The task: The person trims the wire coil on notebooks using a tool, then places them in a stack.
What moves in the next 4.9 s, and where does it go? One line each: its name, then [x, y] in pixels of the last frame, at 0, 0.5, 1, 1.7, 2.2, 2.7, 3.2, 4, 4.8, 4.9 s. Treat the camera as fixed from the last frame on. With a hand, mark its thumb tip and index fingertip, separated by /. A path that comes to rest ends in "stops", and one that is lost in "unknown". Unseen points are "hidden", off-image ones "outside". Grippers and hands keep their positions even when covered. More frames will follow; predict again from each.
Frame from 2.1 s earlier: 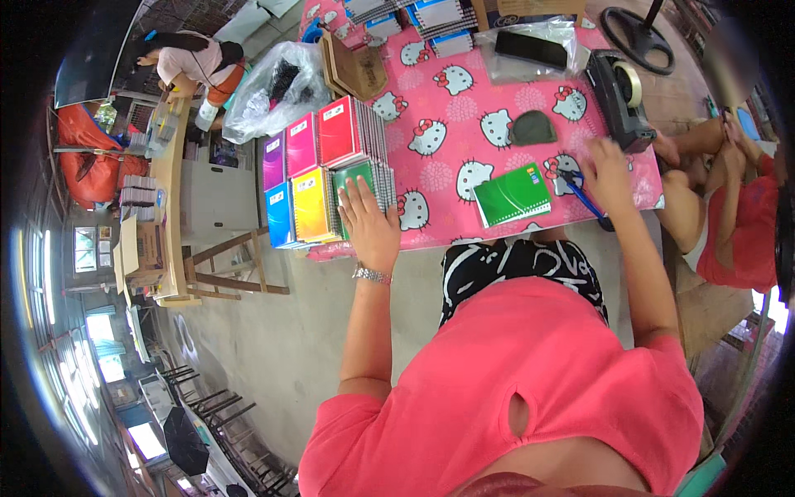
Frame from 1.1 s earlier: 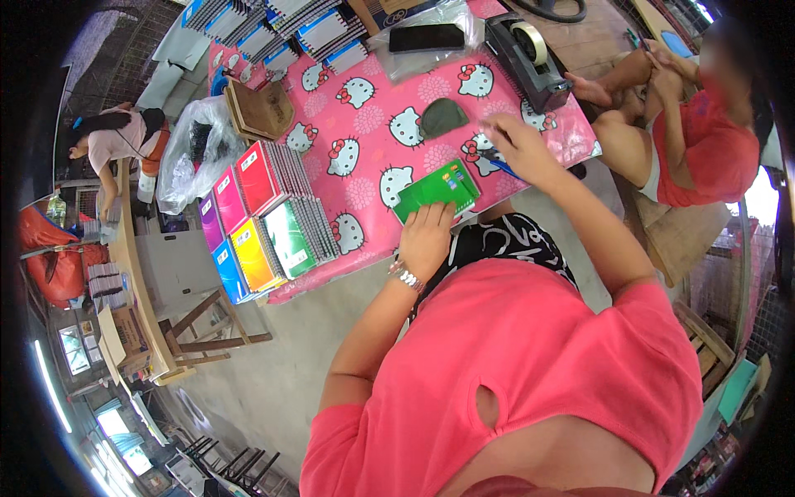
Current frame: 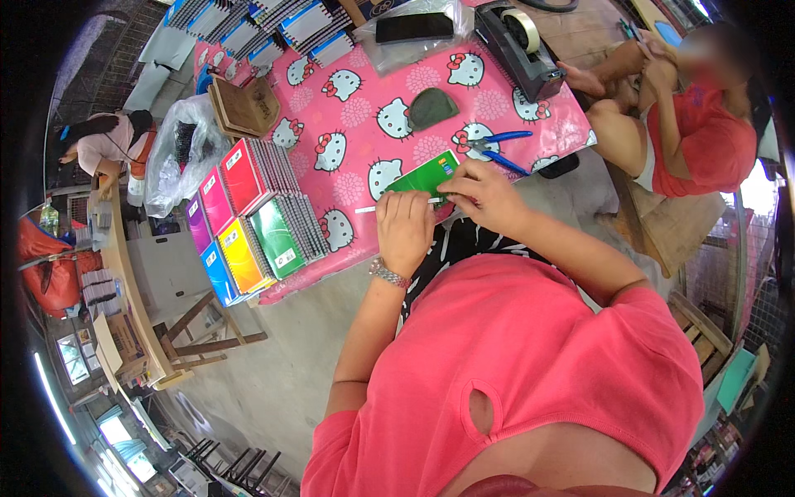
green spiral notebook: [402, 205] [399, 205] [398, 203] [407, 206] [412, 204] [415, 199] [406, 189] [404, 184] [279, 233] [277, 236]
blue-handled cutting pliers: [494, 147] [494, 147] [494, 147] [494, 147] [494, 147] [494, 147] [497, 162] [421, 242] [497, 148] [497, 148]
dark green rounded pad: [431, 109] [431, 109] [427, 102] [446, 174] [434, 192] [417, 174] [428, 112] stops
left hand: [429, 207]/[426, 195] [435, 208]/[431, 194] [434, 208]/[428, 194] [426, 215]/[414, 201] [424, 213]/[407, 197] [399, 209]/[388, 198] [388, 213]/[381, 203] [380, 219]/[375, 209] [280, 265]/[265, 263] [280, 264]/[265, 263]
right hand: [454, 198]/[443, 188] [445, 177]/[430, 163] [440, 126]/[437, 107] [456, 200]/[434, 192] [437, 202]/[420, 192] [418, 200]/[401, 186] [493, 177]/[492, 144] [410, 239]/[406, 233] [496, 74]/[495, 63] [495, 76]/[496, 68]

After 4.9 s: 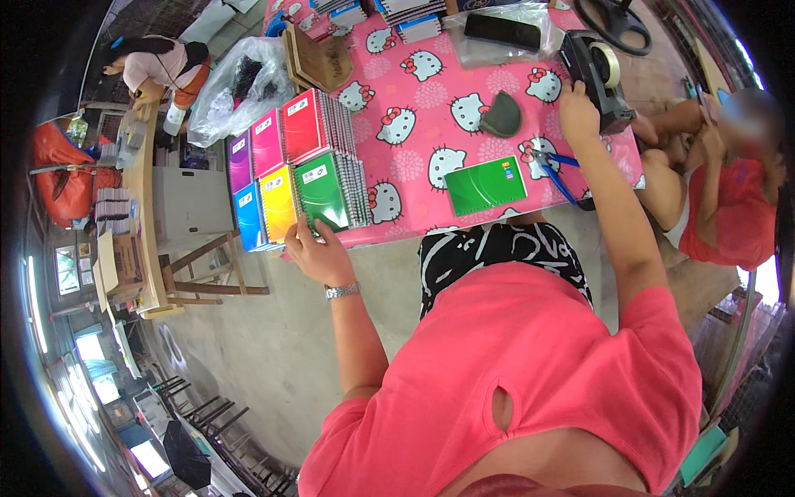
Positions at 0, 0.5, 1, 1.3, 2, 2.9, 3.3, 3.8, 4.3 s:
green spiral notebook: [322, 193] [322, 191] [329, 190] [326, 194] [415, 193] [464, 174] [473, 182] [470, 182] [476, 185]
blue-handled cutting pliers: [553, 168] [553, 168] [553, 168] [545, 161] [547, 165] [507, 213] [504, 232] [514, 240] [547, 150]
left hand: [318, 221]/[303, 215] [357, 217]/[342, 198] [336, 207]/[316, 195] [323, 207]/[297, 188] [422, 187]/[432, 176] [481, 206]/[493, 218] [476, 215]/[477, 225] [475, 213]/[478, 225] [473, 227]/[480, 234]
right hand: [569, 99]/[571, 92] [565, 101]/[570, 93] [561, 107]/[559, 90] [544, 174]/[548, 146] [546, 176]/[545, 148] [521, 211]/[516, 202] [514, 238]/[510, 220] [497, 245]/[507, 246] [535, 161]/[540, 132]

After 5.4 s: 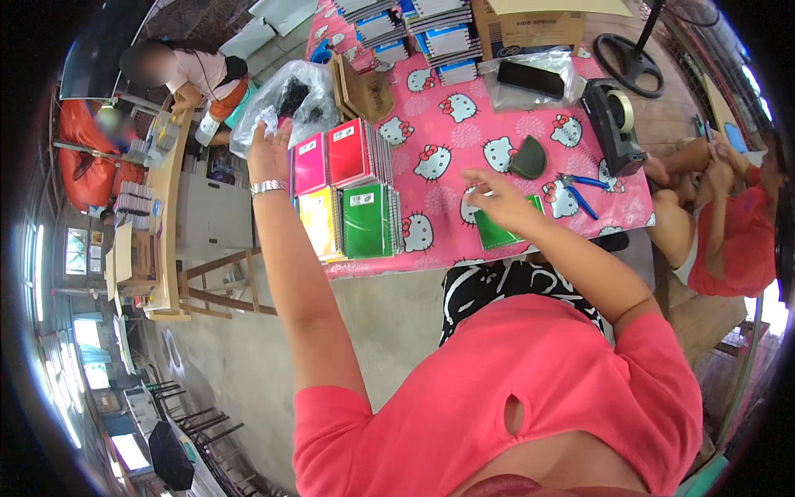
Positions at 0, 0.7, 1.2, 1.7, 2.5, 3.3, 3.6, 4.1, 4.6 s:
green spiral notebook: [511, 222] [511, 222] [512, 221] [489, 220] [488, 221] [482, 226] [486, 225] [488, 227] [499, 224]
dark green rounded pad: [528, 158] [528, 158] [528, 158] [528, 158] [528, 158] [536, 210] [530, 215] [521, 215] [514, 203]
left hand: [269, 128]/[269, 123] [401, 212]/[381, 185] [511, 254]/[520, 239] [506, 225]/[509, 213] [513, 233]/[513, 220] [502, 239]/[495, 223] [506, 237]/[496, 221] [505, 236]/[493, 218] [479, 227]/[478, 213]
right hand: [464, 199]/[461, 176] [582, 140]/[580, 128] [556, 220]/[549, 204] [532, 228]/[527, 208] [530, 231]/[525, 214] [540, 234]/[519, 223] [540, 230]/[519, 215] [526, 226]/[508, 211] [512, 222]/[496, 208]

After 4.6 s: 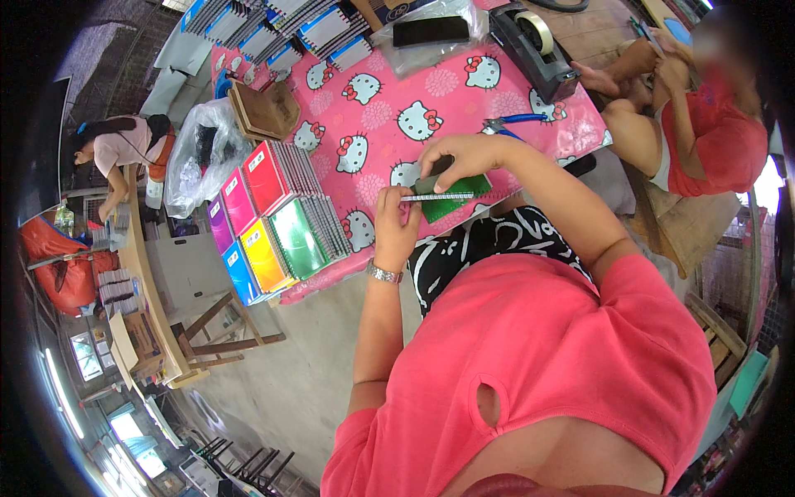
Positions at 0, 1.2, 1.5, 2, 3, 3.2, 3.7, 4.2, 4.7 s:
green spiral notebook: [436, 195] [422, 179] [419, 178] [420, 176] [413, 193] [415, 192] [418, 200] stops
blue-handled cutting pliers: [509, 125] [511, 159] [441, 215] [435, 238] [445, 239] [443, 238] [450, 243] [455, 241] [457, 241]
dark green rounded pad: [435, 173] [450, 116] stops
left hand: [415, 206]/[408, 194] [400, 205]/[394, 195] [400, 206]/[395, 195] [401, 215]/[393, 198] [410, 231]/[418, 240] [418, 230]/[423, 236] [425, 239]/[430, 242] [424, 235]/[431, 242] [428, 232]/[430, 239]
right hand: [441, 193]/[423, 183] [510, 170]/[509, 138] [448, 217]/[436, 192] [423, 222]/[415, 221] [458, 242]/[449, 225] [459, 236]/[453, 221] [463, 237]/[457, 224] stops

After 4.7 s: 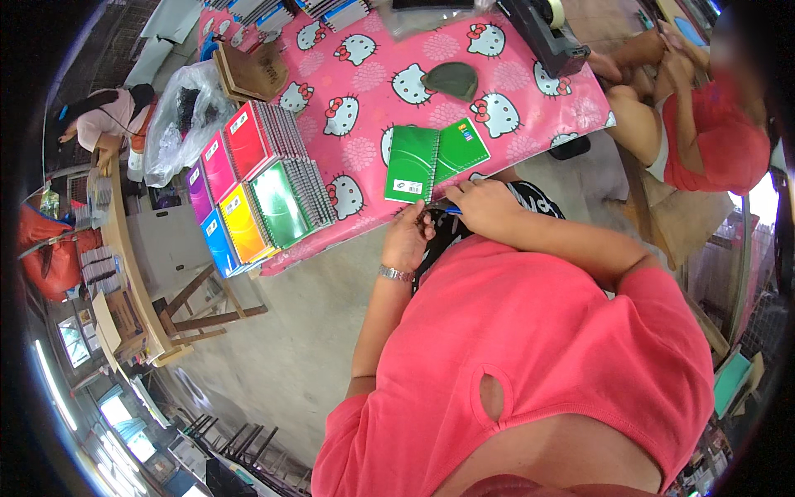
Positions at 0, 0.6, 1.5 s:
green spiral notebook: [412, 164] [409, 163] [281, 204]
blue-handled cutting pliers: [452, 210] [464, 208] [518, 107]
left hand: [418, 200]/[421, 208] [418, 199]/[422, 206] [314, 230]/[326, 229]
right hand: [459, 210]/[455, 194] [450, 221]/[458, 219] [510, 115]/[517, 84]

